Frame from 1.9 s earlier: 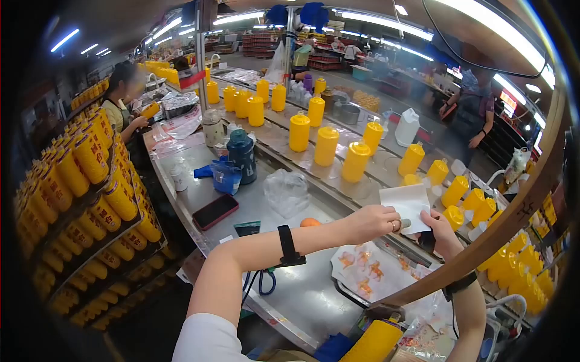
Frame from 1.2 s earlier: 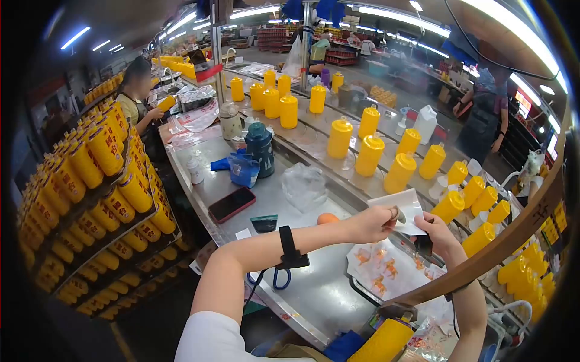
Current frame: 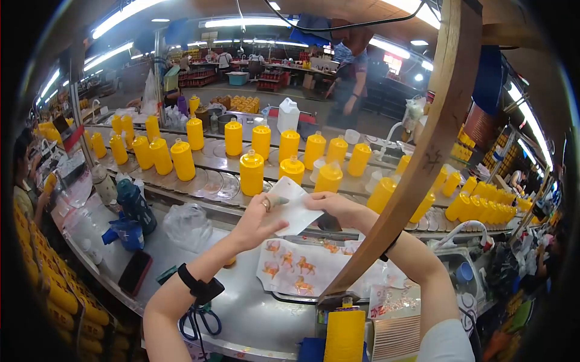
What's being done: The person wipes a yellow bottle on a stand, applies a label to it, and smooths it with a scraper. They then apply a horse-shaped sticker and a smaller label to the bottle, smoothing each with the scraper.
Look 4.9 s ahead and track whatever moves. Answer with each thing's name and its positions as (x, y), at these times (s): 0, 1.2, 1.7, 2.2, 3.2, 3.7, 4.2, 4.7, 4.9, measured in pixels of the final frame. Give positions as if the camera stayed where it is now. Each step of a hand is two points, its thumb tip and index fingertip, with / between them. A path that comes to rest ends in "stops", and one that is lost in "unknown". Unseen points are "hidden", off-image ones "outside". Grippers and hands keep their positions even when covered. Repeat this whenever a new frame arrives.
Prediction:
white decal backing paper: (292, 206) (287, 233) (283, 227) (321, 225) hidden hidden hidden hidden hidden
small dark scraper: (328, 222) (323, 239) (338, 241) (362, 245) hidden hidden hidden (388, 323) (386, 323)
left hand: (287, 229)/(285, 202) (284, 243)/(282, 227) (247, 205)/(241, 189) (299, 257)/(301, 231) (246, 277)/(232, 253) (231, 196)/(215, 180) (346, 327)/(332, 301) (356, 336)/(335, 305) (357, 334)/(339, 303)
right hand: (304, 198)/(298, 207) (297, 223)/(294, 232) (309, 227)/(305, 232) (347, 222)/(341, 224) (438, 236)/(436, 229) (437, 238)/(437, 230) (434, 302)/(425, 299) (373, 319)/(371, 305) (361, 319)/(362, 303)

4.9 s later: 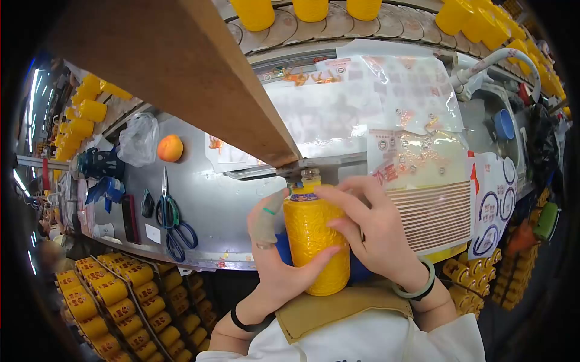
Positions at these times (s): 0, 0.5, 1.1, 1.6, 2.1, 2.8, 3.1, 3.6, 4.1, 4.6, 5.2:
small dark scraper: (377, 235) (369, 233) (369, 215) (365, 232) hidden hidden hidden hidden hidden hidden (379, 274)
left hand: (329, 247)/(281, 197) (319, 246)/(284, 197) (324, 247)/(281, 187) (326, 247)/(290, 200) (325, 248)/(290, 201) (274, 215)/(295, 180) (304, 230)/(293, 196) (310, 231)/(302, 202) (292, 227)/(313, 185) (254, 206)/(294, 183) (271, 231)/(295, 188)
right hand: (331, 222)/(325, 192) (333, 226)/(338, 190) (331, 228)/(342, 187) (329, 229)/(329, 194) (327, 231)/(318, 197) (361, 236)/(360, 198) (339, 226)/(336, 195) (333, 222)/(329, 196) (353, 242)/(354, 209) (346, 282)/(333, 249) (338, 292)/(357, 224)

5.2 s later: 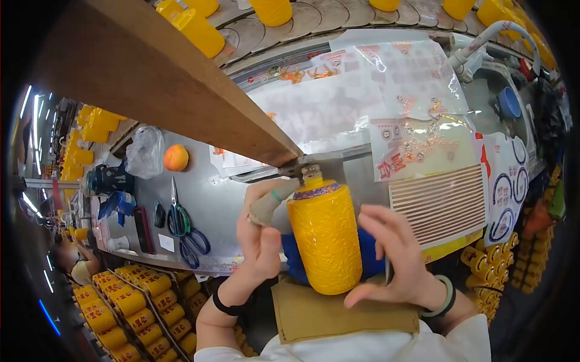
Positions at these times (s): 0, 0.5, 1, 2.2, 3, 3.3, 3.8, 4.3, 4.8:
small dark scraper: (388, 270) hidden hidden hidden (370, 266) (364, 287) (360, 292) (356, 298) (361, 292)
left hand: (271, 231)/(296, 186) (313, 226)/(304, 199) (272, 224)/(298, 191) (276, 232)/(294, 194) (260, 207)/(296, 183) (244, 198)/(287, 181) (239, 200)/(283, 187) (248, 197)/(288, 179) (247, 197)/(291, 170)
right hand: (346, 290)/(361, 218) (331, 233)/(331, 190) (342, 232)/(350, 182) (328, 242)/(327, 189) (349, 270)/(365, 214) (358, 271)/(351, 233) (356, 261)/(354, 217) (360, 269)/(350, 233) (356, 275)/(341, 243)

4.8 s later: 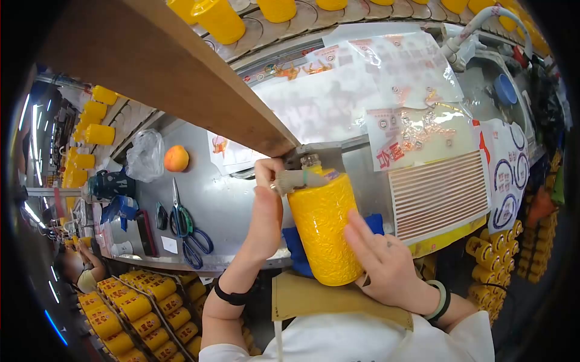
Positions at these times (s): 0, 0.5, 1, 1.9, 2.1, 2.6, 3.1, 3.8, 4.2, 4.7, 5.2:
small dark scraper: (366, 281) (364, 285) hidden hidden (364, 288) (363, 291) (362, 294) (399, 289) (416, 268) (434, 241) (448, 213)
thin gold decal strip: hidden hidden hidden hidden hidden hidden hidden hidden (434, 172) (427, 165) (419, 207)
left hand: (247, 187)/(290, 161) (252, 187)/(287, 176) (260, 182)/(290, 167) (254, 189)/(291, 172) (263, 187)/(295, 170) (273, 188)/(294, 164) (282, 191)/(308, 166) (271, 228)/(272, 178) (340, 268)/(299, 230) (344, 269)/(303, 241) (337, 264)/(299, 234)
right hand: (361, 265)/(343, 231) (363, 262)/(350, 230) (363, 253)/(356, 215) (363, 259)/(358, 216) (367, 266)/(352, 226) (361, 253)/(355, 215) (358, 269)/(342, 239) (367, 284)/(368, 257) (431, 166)/(432, 159) (428, 160)/(430, 156) (424, 215)/(431, 211)

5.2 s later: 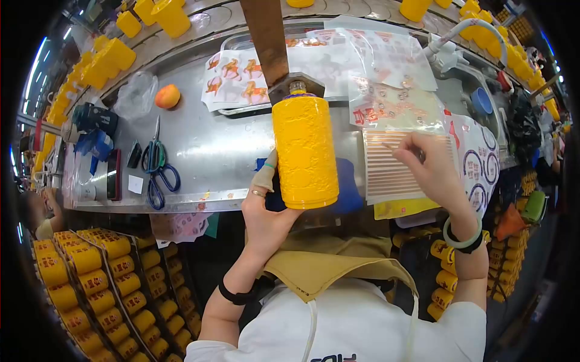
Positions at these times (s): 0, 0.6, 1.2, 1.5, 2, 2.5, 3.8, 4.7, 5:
small dark scraper: (420, 155) (392, 202) (369, 207) (369, 207) (370, 205) (370, 204) (380, 200) stops
thin gold decal strip: (391, 148) (344, 193) (323, 206) (326, 205) (325, 205) (327, 206) (333, 205) stops
left hand: (308, 197)/(276, 153) (313, 199)/(276, 154) (305, 210)/(273, 158) (301, 207)/(271, 159) (299, 205)/(266, 157) (293, 210)/(300, 207) (295, 206)/(305, 204) (305, 206)/(307, 196) (292, 206)/(293, 192)
right hand: (397, 153)/(403, 154) (357, 199)/(357, 196) (335, 208)/(333, 208) unknown

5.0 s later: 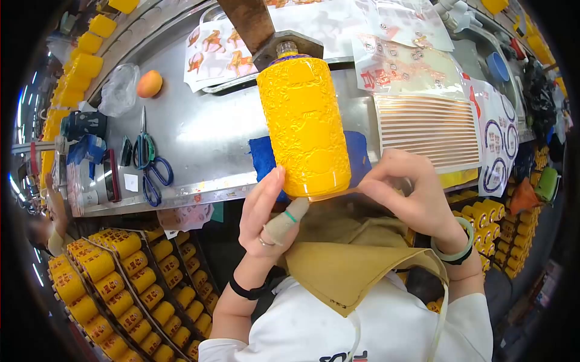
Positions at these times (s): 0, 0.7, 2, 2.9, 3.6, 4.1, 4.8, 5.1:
small dark scraper: (404, 186) (407, 184) (399, 185) (397, 186) (391, 184) (382, 184) hidden hidden
left hand: (294, 196)/(293, 182) (301, 197)/(314, 192) (304, 199)/(315, 197) (311, 196)/(308, 189) (304, 197)/(310, 193) (307, 196)/(314, 190) (311, 198)/(301, 183) (328, 201)/(340, 189)
right hand: (365, 188)/(366, 187) (366, 187)/(369, 186) (361, 187)/(364, 187) (356, 190)/(360, 189) (353, 189)/(361, 186) (346, 192)/(357, 186) (346, 178)/(348, 171) (379, 153)/(359, 165)

